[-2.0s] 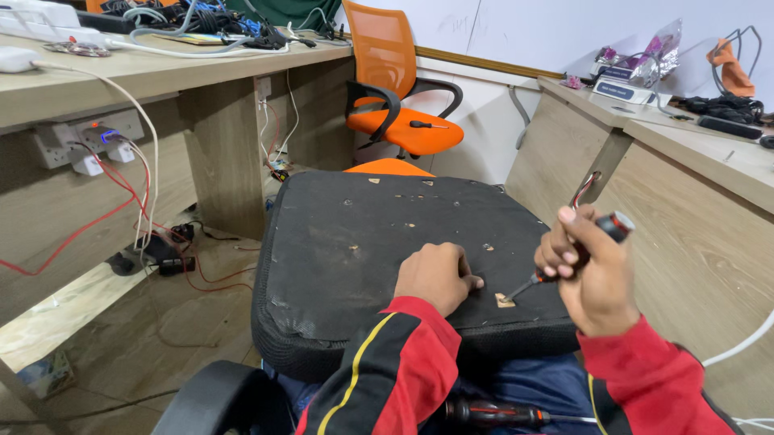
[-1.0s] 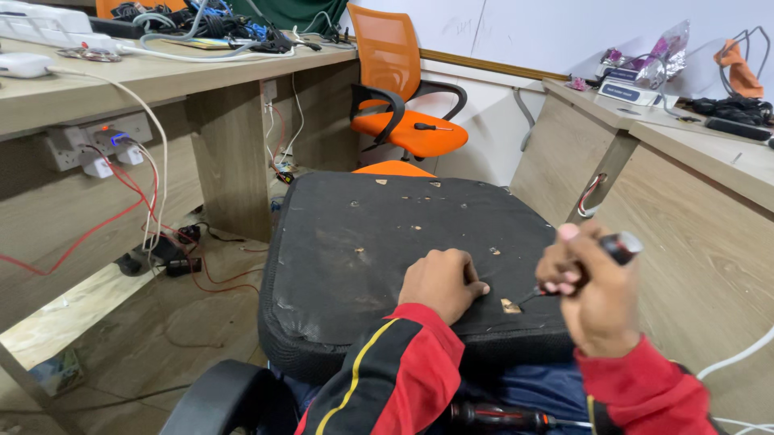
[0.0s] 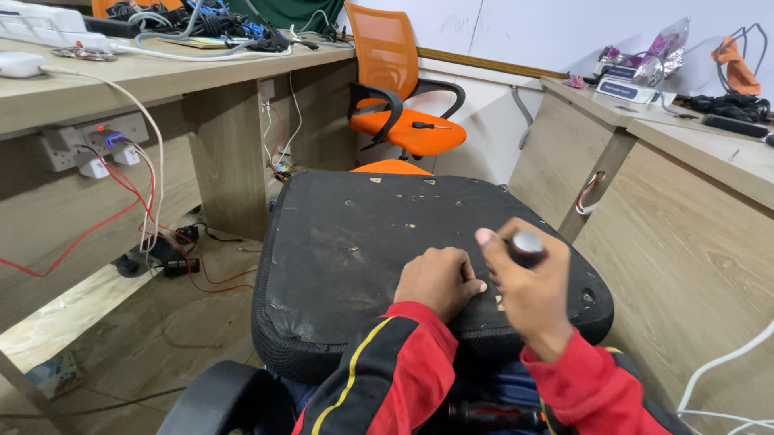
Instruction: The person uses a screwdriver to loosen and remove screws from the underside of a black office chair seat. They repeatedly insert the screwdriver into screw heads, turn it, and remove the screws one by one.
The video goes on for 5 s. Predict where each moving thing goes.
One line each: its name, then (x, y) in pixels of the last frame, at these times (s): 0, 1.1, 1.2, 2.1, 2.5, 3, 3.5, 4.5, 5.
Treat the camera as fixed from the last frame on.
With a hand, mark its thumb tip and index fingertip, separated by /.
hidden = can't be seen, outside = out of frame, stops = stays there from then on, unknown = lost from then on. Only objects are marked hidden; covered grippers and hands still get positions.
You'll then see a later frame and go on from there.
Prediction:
black and red screwdriver: (520, 259) (502, 235) (492, 235) (558, 251) (517, 235) (508, 260) (560, 262) (513, 246) (510, 249)
left hand: (483, 288)/(467, 284) (481, 288)/(466, 280) (482, 289)/(465, 282) (483, 288)/(470, 284) (482, 289)/(467, 284) (482, 290)/(466, 287) (483, 289)/(468, 283) (469, 271)/(454, 266) (471, 272)/(457, 266)
right hand: (484, 236)/(494, 261) (472, 199)/(492, 212) (456, 210)/(478, 223) (552, 211)/(565, 236) (495, 197)/(508, 209) (471, 247)/(488, 271) (550, 228)/(565, 254) (493, 219)/(512, 240) (482, 227)/(502, 249)

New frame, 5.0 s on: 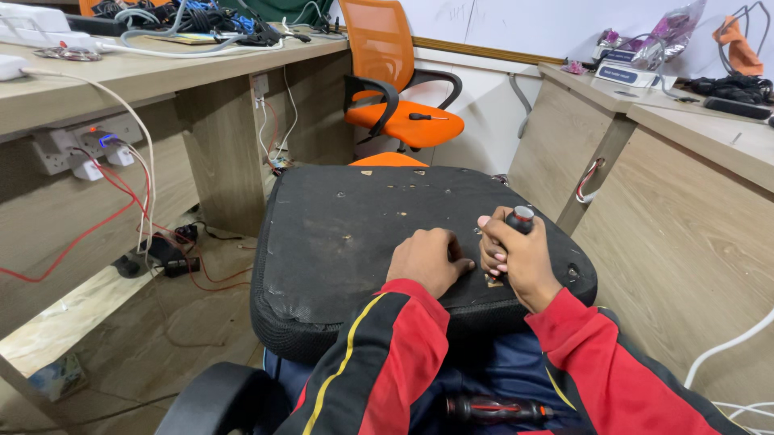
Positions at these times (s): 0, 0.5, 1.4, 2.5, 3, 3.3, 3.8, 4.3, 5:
black and red screwdriver: (509, 242) (498, 239) (511, 246) (511, 239) (512, 246) (496, 236) (504, 239) (514, 230) (515, 224)
right hand: (480, 220)/(501, 242) (470, 219)/(492, 238) (482, 224)/(500, 246) (494, 212)/(514, 233) (485, 224)/(502, 245) (468, 215)/(492, 230) (477, 218)/(496, 235) (490, 201)/(510, 220) (490, 197)/(513, 219)

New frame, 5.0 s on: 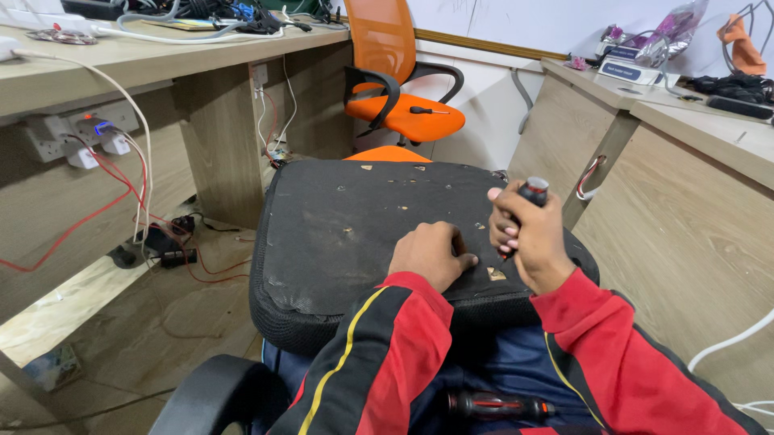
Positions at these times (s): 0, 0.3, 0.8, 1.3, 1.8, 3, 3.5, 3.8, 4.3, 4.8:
black and red screwdriver: (519, 221) (508, 239) (505, 236) (507, 234) (513, 240) (515, 240) (511, 233) (567, 177) (547, 202) (541, 212)
left hand: (474, 264)/(459, 257) (472, 264)/(460, 256) (472, 267)/(461, 259) (473, 273)/(468, 266) (473, 272)/(466, 265) (467, 270)/(464, 262) (470, 267)/(465, 260) (489, 286)/(493, 277) (493, 287)/(490, 277) (451, 255)/(483, 247)
right hand: (494, 193)/(517, 215) (480, 216)/(498, 236) (478, 216)/(496, 235) (483, 211)/(505, 230) (487, 220)/(502, 240) (489, 227)/(498, 236) (497, 262)/(499, 239) (551, 185)/(563, 165) (518, 222)/(527, 197) (522, 221)/(526, 206)

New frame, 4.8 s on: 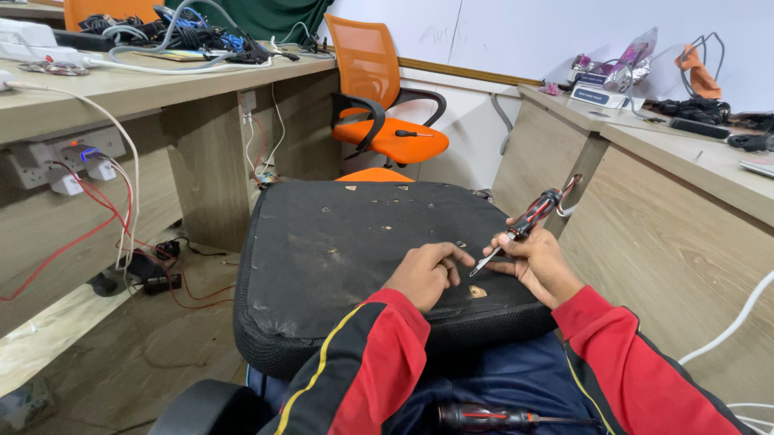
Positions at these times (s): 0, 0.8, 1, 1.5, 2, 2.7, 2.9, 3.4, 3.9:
small metal screw: hidden (461, 263) (465, 264) hidden hidden hidden hidden (476, 282) hidden
left hand: (437, 271)/(467, 263) (476, 274)/(490, 254) (472, 269)/(485, 255) (481, 294)/(483, 279) (489, 299)/(485, 283) (487, 295)/(477, 281) (486, 295)/(484, 281) (483, 293)/(485, 277) (477, 294)/(491, 282)

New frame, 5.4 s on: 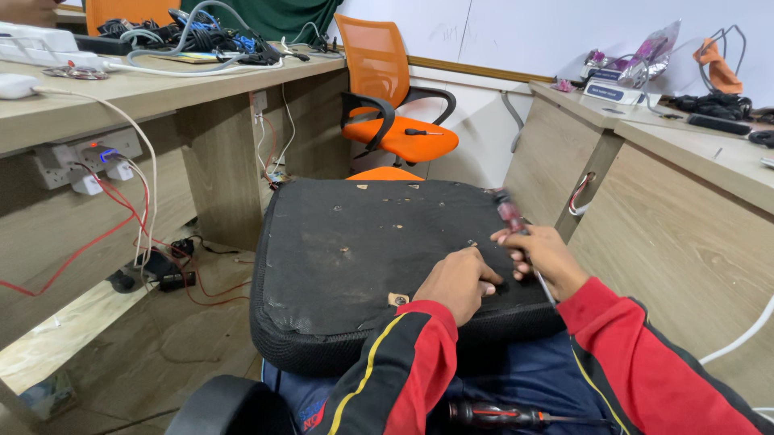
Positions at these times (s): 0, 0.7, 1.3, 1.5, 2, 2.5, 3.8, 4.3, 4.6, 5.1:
black and red screwdriver: (520, 234) (532, 244) (529, 243) (518, 236) (510, 222) (523, 225) (553, 234) (560, 228) (540, 229) (556, 213)
left hand: (492, 290)/(499, 280) (491, 293)/(499, 282) (484, 304)/(496, 292) (483, 305)/(493, 290) (485, 304)/(486, 299) (491, 299)/(484, 296) (481, 306)/(474, 223) (483, 304)/(483, 243) (482, 303)/(490, 265) (482, 304)/(482, 276)
right hand: (506, 239)/(498, 240) (519, 251)/(526, 238) (518, 251)/(529, 243) (519, 229)/(510, 206) (522, 239)/(499, 222) (512, 230)/(504, 227) (546, 231)/(540, 224) (551, 229)/(547, 216) (526, 239)/(529, 211) (525, 236)/(535, 203)

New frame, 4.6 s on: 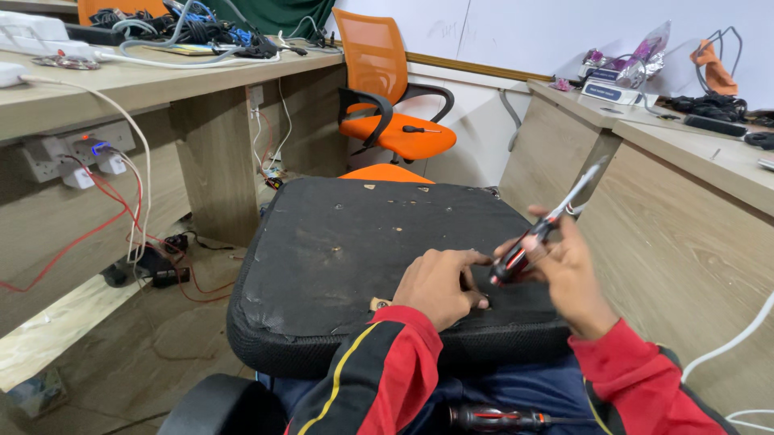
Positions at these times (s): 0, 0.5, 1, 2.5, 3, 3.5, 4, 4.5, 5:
black and red screwdriver: (542, 228) (558, 213) (543, 241) (539, 240) (540, 238) (515, 228) (561, 237) (532, 230) (537, 217)
left hand: (482, 303)/(491, 265) (483, 304)/(483, 276) (481, 300)/(483, 274) (476, 297)/(482, 279) (478, 297)/(478, 275) (481, 303)/(481, 272) (483, 305)/(480, 279) (480, 302)/(489, 291) (483, 303)/(482, 288)
right hand: (528, 239)/(531, 210) (527, 236)/(537, 202) (517, 257)/(528, 224) (516, 262)/(530, 227) (509, 268)/(522, 235) (524, 265)/(530, 201) (577, 215)/(581, 208) (505, 257)/(503, 247) (505, 246)/(510, 228)

